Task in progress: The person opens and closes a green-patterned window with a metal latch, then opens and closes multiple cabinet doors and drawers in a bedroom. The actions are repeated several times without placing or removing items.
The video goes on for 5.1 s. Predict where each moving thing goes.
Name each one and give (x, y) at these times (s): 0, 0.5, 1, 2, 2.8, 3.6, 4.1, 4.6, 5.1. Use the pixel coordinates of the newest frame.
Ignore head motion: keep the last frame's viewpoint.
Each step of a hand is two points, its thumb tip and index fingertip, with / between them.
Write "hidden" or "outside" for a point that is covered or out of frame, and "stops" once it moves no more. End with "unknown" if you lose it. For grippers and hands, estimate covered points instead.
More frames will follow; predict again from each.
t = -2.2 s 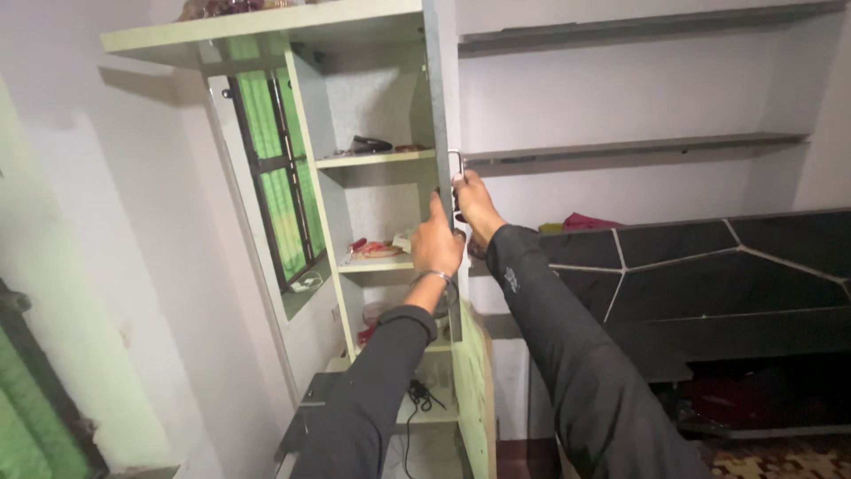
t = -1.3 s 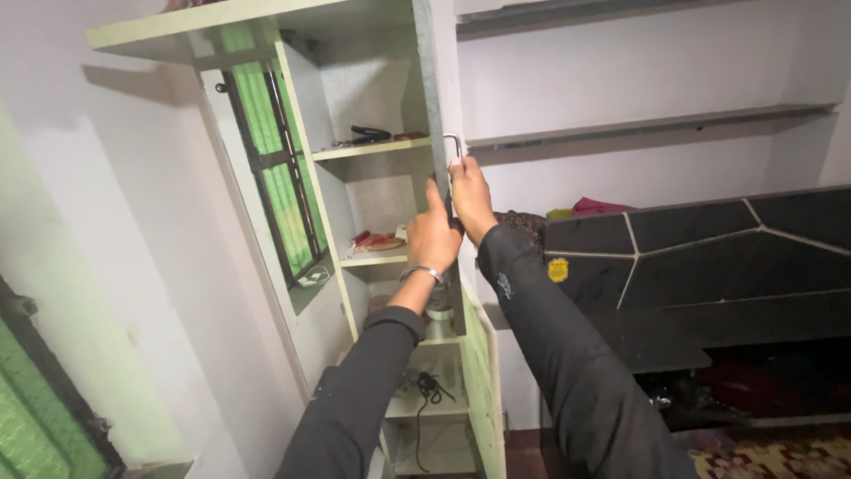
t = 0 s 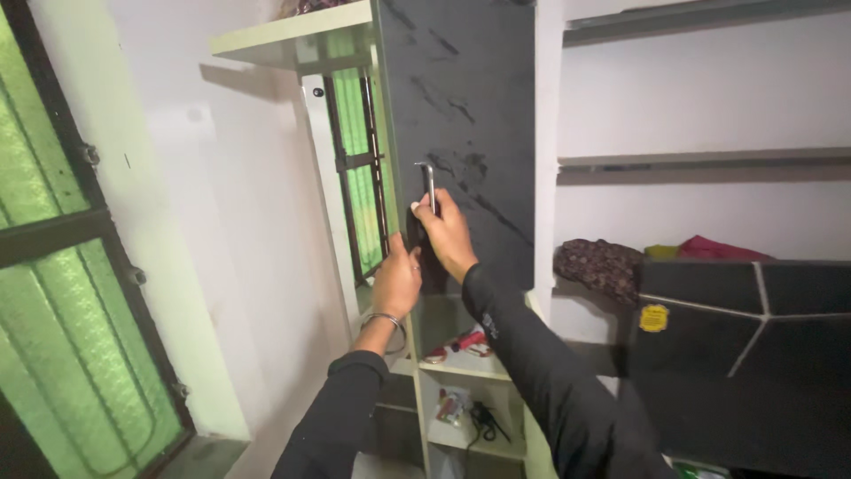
tall dark glossy cabinet door: (460, 146) (448, 155) (420, 157) (447, 164) (419, 178) (423, 193) stops
cream marble cabinet door: (543, 419) (543, 419) (543, 419) (543, 419) (543, 419) (543, 419) (543, 419) (543, 419) (553, 459)
left hand: (417, 251)/(400, 235) (382, 262)/(362, 223) (403, 236)/(381, 196) (441, 197)/(412, 177) (465, 223)/(442, 179) (457, 257)/(435, 244) (447, 270)/(444, 258) (526, 324)/(556, 288) (560, 389)/(580, 365)
right hand: (417, 205)/(423, 209) (414, 199)/(440, 179) (423, 200)/(455, 179) (430, 227)/(460, 199) (459, 247)/(472, 226) (505, 262)/(482, 265) (493, 255)/(470, 264) (569, 324)/(599, 284) (593, 410)/(584, 392)

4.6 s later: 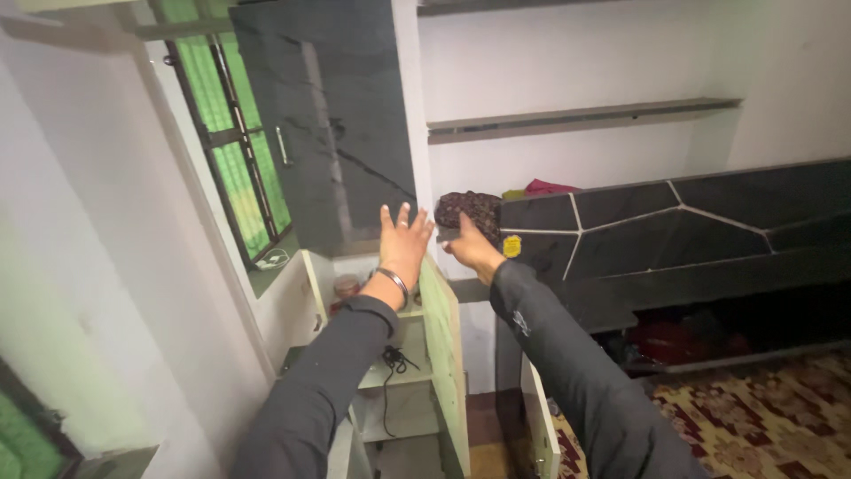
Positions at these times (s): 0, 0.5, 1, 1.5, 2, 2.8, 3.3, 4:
cream marble cabinet door: (444, 353) (447, 348) (444, 346) (371, 316) (366, 308) (385, 303) (392, 317) (389, 307)
left hand: (414, 250)/(432, 219) (446, 299)/(457, 279) (441, 308)/(456, 284) (359, 308)/(350, 307) (345, 322)/(341, 310) (312, 316)/(317, 290) (341, 319)/(332, 309) (345, 327)/(312, 319)
right hand: (445, 246)/(462, 213) (470, 309)/(463, 299) (448, 297)/(450, 309) (415, 317)/(393, 314) (398, 321)/(375, 319) (350, 319)/(347, 317) (354, 341)/(347, 341) (390, 342)/(405, 319)

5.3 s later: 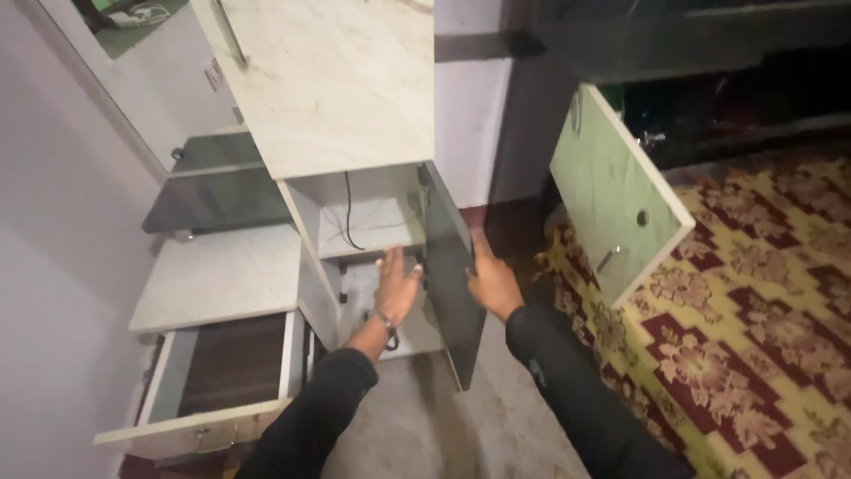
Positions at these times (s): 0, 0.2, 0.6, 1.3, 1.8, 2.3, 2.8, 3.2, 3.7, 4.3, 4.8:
short dark grey cabinet door: (455, 273) (456, 274) (458, 273) (445, 283) (416, 282) (402, 265) (396, 243) (393, 234) (387, 225) (389, 219) (401, 240)
left hand: (419, 269)/(397, 246) (450, 272)/(442, 247) (479, 322)/(466, 288) (457, 342)/(447, 314) (417, 334)/(403, 312) (391, 323)/(374, 302) (363, 309)/(348, 290) (352, 298)/(340, 283) (334, 277)/(324, 261) (331, 273)/(319, 268) (359, 303)/(346, 301)
right hand: (468, 272)/(478, 228) (468, 268)/(475, 229) (473, 268)/(484, 238) (460, 304)/(464, 291) (411, 313)/(415, 291) (392, 301)/(395, 279) (390, 300)/(396, 276) (379, 298)/(375, 291) (366, 302)/(362, 285) (358, 287)/(357, 281) (387, 321)/(384, 311)

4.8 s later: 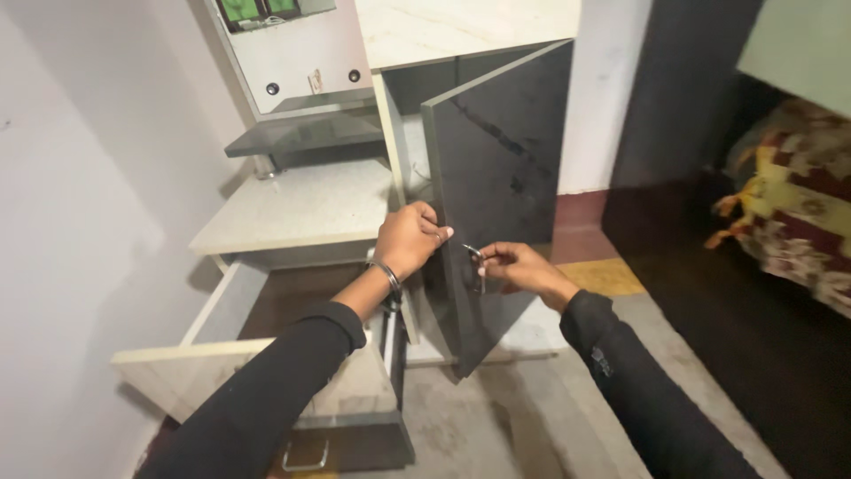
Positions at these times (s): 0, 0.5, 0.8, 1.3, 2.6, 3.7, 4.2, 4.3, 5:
short dark grey cabinet door: (497, 200) (587, 222) (575, 218) (457, 191) stops
cream marble-front drawer: (266, 362) (266, 362) (266, 362) (266, 362) (270, 361) (241, 360) (256, 332) (244, 346) (260, 319)
left hand: (450, 231)/(433, 229) (627, 312)/(651, 287) (652, 271)/(674, 230) (345, 276)/(320, 275) (301, 307)/(304, 303) (257, 352)/(263, 307) (238, 367)/(239, 341) (233, 378)/(231, 353) (281, 337)/(266, 329)
right hand: (483, 270)/(479, 263) (605, 292)/(602, 265) (644, 288)/(634, 250) (435, 399)/(395, 396) (335, 344)/(328, 313) (337, 353)/(303, 321) (325, 321)/(315, 289) (308, 327)/(312, 295) (332, 297)/(324, 277)

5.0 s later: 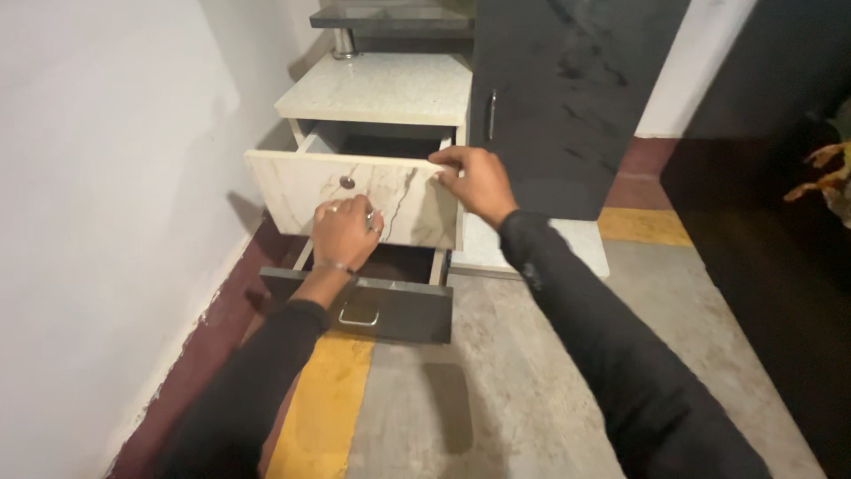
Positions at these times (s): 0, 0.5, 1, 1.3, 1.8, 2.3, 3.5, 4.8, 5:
cream marble-front drawer: (362, 193) (364, 186) (365, 171) (370, 168) stops
dark grey-front drawer: (362, 301) (362, 301) (362, 301) (362, 301) (362, 301) (362, 301) (345, 310) (347, 308) (358, 278)
left hand: (379, 214)/(366, 204) (381, 222)/(362, 183) (388, 203)/(366, 164) (406, 215)/(380, 164) (435, 213)/(401, 158) (402, 227)/(387, 194) (350, 321)/(353, 289) (356, 311)/(355, 287) (375, 267)/(378, 250)
right hand: (440, 178)/(434, 158) (442, 170)/(459, 159) (464, 175)/(449, 173) (464, 183)/(447, 166) (470, 204)/(468, 166) (480, 223)/(469, 201) (416, 323)/(405, 296) (424, 313)/(433, 297) (433, 278)/(442, 269)

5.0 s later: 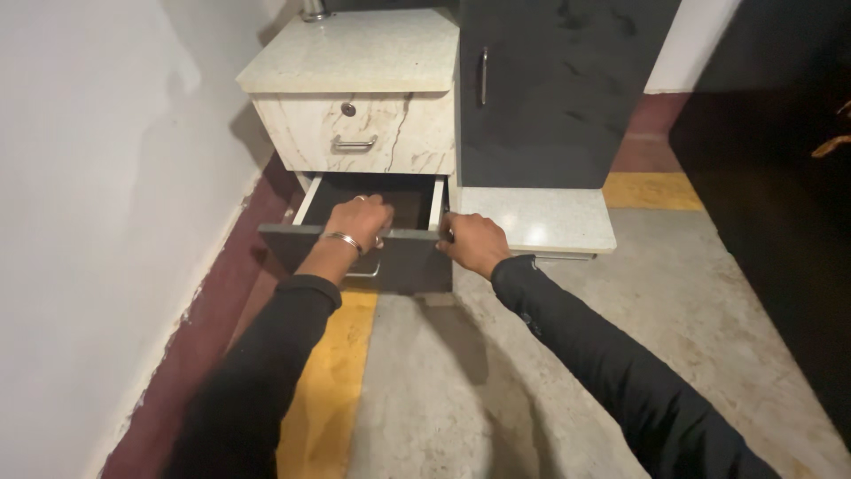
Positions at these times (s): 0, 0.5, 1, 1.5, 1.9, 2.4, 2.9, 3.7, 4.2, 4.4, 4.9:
dark grey-front drawer: (362, 250) (385, 217) (392, 199) (386, 207) (395, 206) (395, 206) (395, 206) (395, 206) (395, 206) (395, 206) hidden
left hand: (379, 238)/(382, 221) (410, 240)/(407, 205) (430, 225)/(415, 174) (424, 227)/(416, 181) (434, 220)/(424, 174) (419, 106)/(403, 43) (441, 86)/(434, 70) outside outside outside outside
right hand: (440, 247)/(449, 237) (464, 221)/(470, 214) (461, 225)/(464, 199) (458, 205)/(478, 171) (468, 187)/(468, 172) (469, 96)/(462, 25) (494, 96)/(467, 58) outside outside outside outside

